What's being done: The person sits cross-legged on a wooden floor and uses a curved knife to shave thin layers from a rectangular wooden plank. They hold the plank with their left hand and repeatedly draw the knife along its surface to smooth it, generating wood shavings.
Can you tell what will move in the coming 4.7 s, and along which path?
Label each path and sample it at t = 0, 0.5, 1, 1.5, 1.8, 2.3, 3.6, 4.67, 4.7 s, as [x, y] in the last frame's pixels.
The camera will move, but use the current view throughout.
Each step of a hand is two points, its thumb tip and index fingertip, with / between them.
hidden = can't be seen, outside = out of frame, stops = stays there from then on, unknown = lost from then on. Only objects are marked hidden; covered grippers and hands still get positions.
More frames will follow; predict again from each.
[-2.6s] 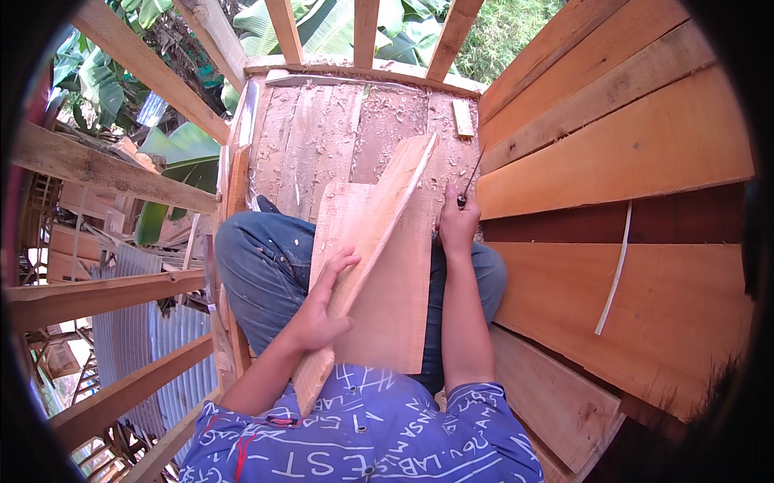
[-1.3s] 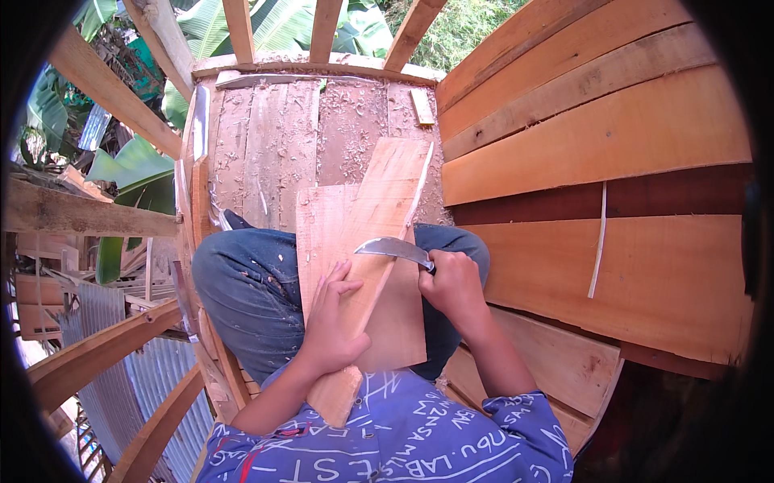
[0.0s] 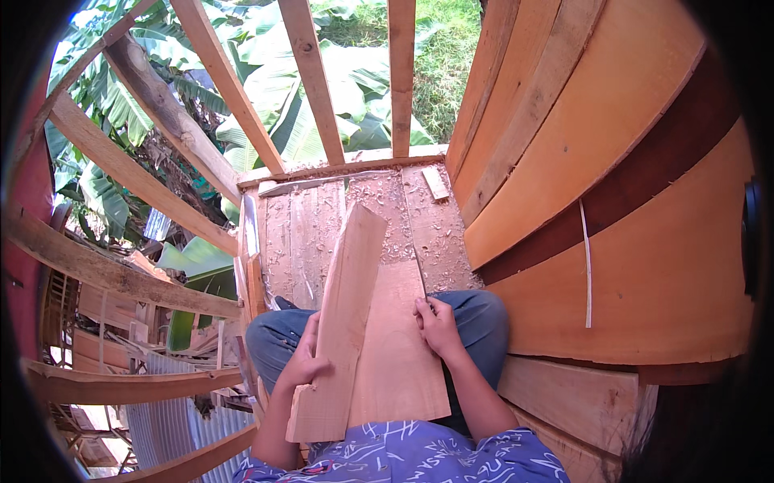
narrow notched wooden plank: [343, 316] [362, 322] [370, 325] [375, 329] [381, 329] [384, 334] [385, 331] [376, 332] [375, 333]
curved knife: [422, 287] [369, 290] [398, 256] [398, 258] [392, 279] [400, 279] [395, 296] [388, 302] [387, 302]
left hand: [334, 366]/[333, 313] [356, 373]/[352, 319] [362, 380]/[359, 322] [371, 382]/[367, 326] [376, 378]/[371, 322] [380, 379]/[375, 317] [386, 376]/[383, 315] [364, 381]/[368, 320] [363, 380]/[367, 320]
right hand: [414, 299]/[414, 314] [372, 300]/[395, 307] [391, 276]/[412, 287] [402, 281]/[420, 295] [391, 299]/[410, 301] [398, 298]/[412, 305] [404, 294]/[416, 295] [395, 307]/[409, 313] [395, 309]/[407, 315]

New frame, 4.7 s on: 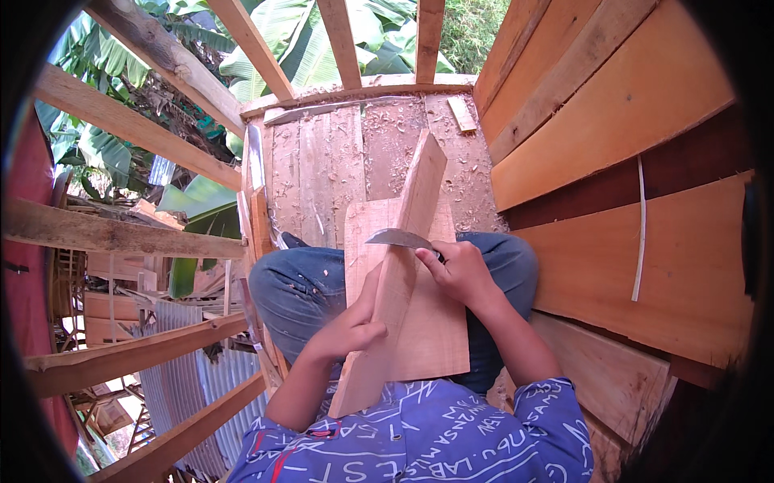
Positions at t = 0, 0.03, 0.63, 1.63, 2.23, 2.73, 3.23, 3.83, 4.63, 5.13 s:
narrow notched wooden plank: [397, 275] [395, 276] [396, 283] [411, 269] [402, 287] [401, 298] [400, 297] [404, 288] stops
curved knife: [409, 240] [408, 240] [408, 261] [475, 200] [457, 247] [436, 263] [411, 281] [432, 251] [421, 244] [423, 242]
left hand: [381, 333]/[387, 261] [379, 332]/[386, 261] [387, 341]/[393, 270] [391, 332]/[403, 264] [381, 351]/[394, 283] [385, 362]/[396, 292] [385, 360]/[390, 291] [383, 358]/[391, 289] stops
right hand: [418, 246]/[431, 254] [418, 249]/[430, 256] [427, 242]/[448, 253] [459, 214]/[455, 242] [452, 267]/[452, 291] [442, 274]/[453, 277] [418, 284]/[443, 291] [423, 274]/[441, 274] [425, 265]/[437, 265] [423, 264]/[437, 268]

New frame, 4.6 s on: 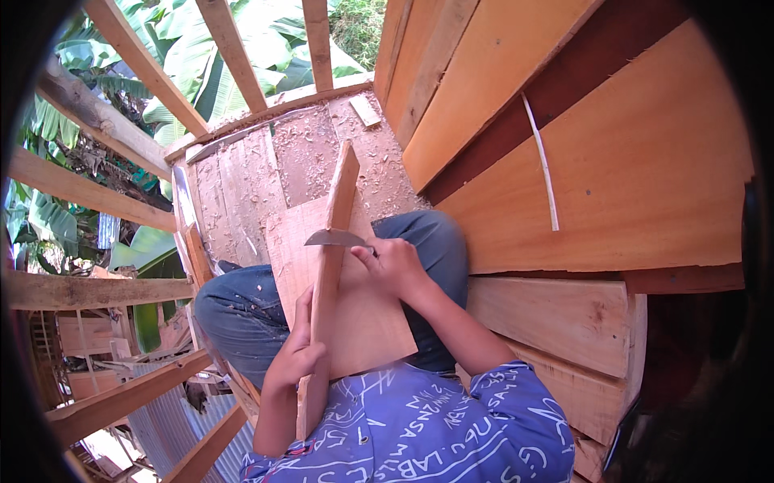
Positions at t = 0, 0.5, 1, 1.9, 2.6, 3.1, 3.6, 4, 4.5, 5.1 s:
curved knife: [343, 239] [344, 237] [332, 268] [332, 244] [350, 228] [334, 263] [337, 255] [352, 218] [342, 237] [349, 216]
right hand: [350, 258]/[365, 257] [347, 256]/[366, 259] [346, 254]/[362, 254] [350, 238]/[363, 244] [354, 241]/[380, 244] [346, 253]/[368, 251] [346, 256]/[366, 253] [349, 246]/[367, 244] [347, 245]/[364, 247] [352, 231]/[362, 236]

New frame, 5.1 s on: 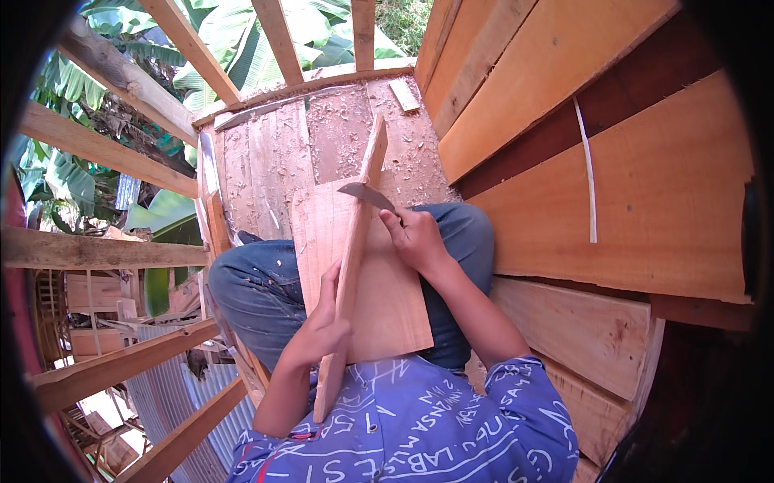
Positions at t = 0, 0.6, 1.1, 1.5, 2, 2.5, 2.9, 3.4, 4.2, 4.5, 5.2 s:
narrow notched wooden plank: [352, 262] [350, 262] [350, 263] [351, 264] [346, 260] [343, 258] [348, 253] [354, 261] [369, 265] [364, 260] [359, 262]
curved knife: [376, 199] [354, 230] [380, 195] [374, 224] [363, 215] [363, 202] [400, 150] [371, 207] [422, 170] [395, 191] [443, 138]
left hand: [349, 329]/[342, 262] [351, 328]/[340, 258] [353, 330]/[343, 260] [358, 331]/[345, 256] [341, 332]/[335, 259] [338, 330]/[333, 260] [336, 334]/[328, 273] [347, 334]/[344, 264] [361, 336]/[361, 263] [356, 335]/[355, 262] [347, 336]/[349, 266]
right hand: [378, 215]/[387, 221] [371, 224]/[382, 235] [385, 210]/[399, 229] [374, 232]/[389, 242] [357, 223]/[391, 219] [371, 190]/[396, 205] [397, 165]/[409, 182] [373, 217]/[406, 221] [410, 193]/[431, 204] [398, 205]/[413, 215] [435, 148]/[432, 178]

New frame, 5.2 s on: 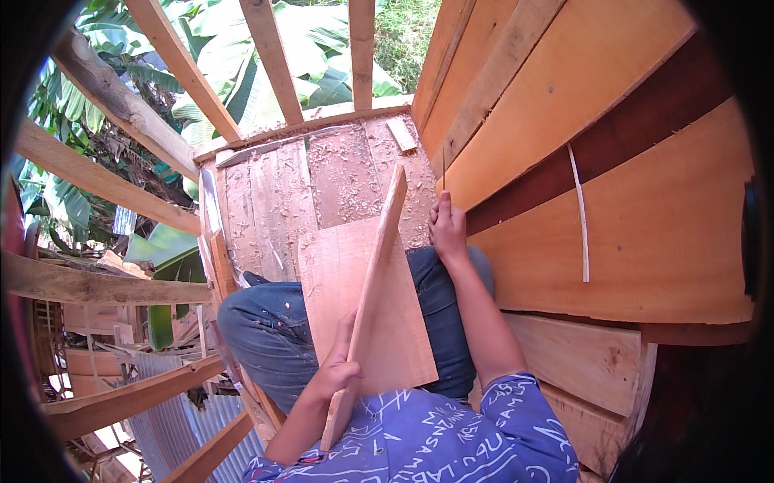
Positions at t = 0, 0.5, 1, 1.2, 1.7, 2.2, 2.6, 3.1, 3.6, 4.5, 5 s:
narrow notched wooden plank: [366, 304] [356, 302] [325, 333] [328, 340] [352, 306] [352, 296] [351, 289] [349, 293] [354, 296] [355, 297] [352, 289]
curved knife: [444, 181] [404, 194] [434, 188] [435, 187] [412, 194] [416, 200] [411, 200] [389, 247] [389, 228] [387, 220] [394, 225]
wide rectangular wooden board: [376, 308] [373, 306] [368, 327] [375, 322] [372, 315] stops
left hand: [358, 374]/[356, 308] [348, 377]/[338, 309] [328, 401]/[299, 330] [329, 400]/[302, 330] [352, 361]/[345, 300] [356, 336]/[347, 280] [360, 340]/[349, 286] [360, 342]/[347, 287] [363, 348]/[349, 285] [363, 350]/[349, 289] [355, 349]/[347, 293]
right hand: [437, 191]/[433, 220] [389, 207]/[392, 212] [395, 218]/[410, 227] [401, 211]/[414, 220] [397, 215]/[407, 225] [400, 216]/[408, 226] [400, 219]/[409, 229] [389, 251]/[406, 251] [384, 240]/[412, 243] [380, 241]/[399, 248] [397, 238]/[405, 257]

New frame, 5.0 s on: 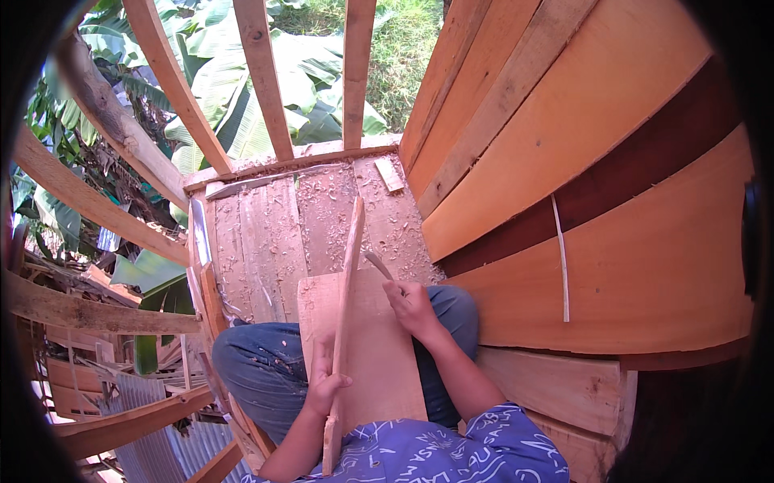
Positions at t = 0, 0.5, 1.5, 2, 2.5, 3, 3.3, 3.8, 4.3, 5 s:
curved knife: [382, 268] [536, 281] [354, 293] [368, 275] [369, 276] [354, 306] [354, 295] [358, 299] [385, 241] [359, 270]
right hand: [386, 282]/[393, 298] [480, 262]/[471, 299] [364, 291]/[386, 296] [363, 293]/[387, 295] [369, 290]/[383, 294] [364, 294]/[375, 292] [365, 287]/[375, 289] [364, 309]/[369, 300] [378, 274]/[386, 278] [367, 287]/[376, 290]

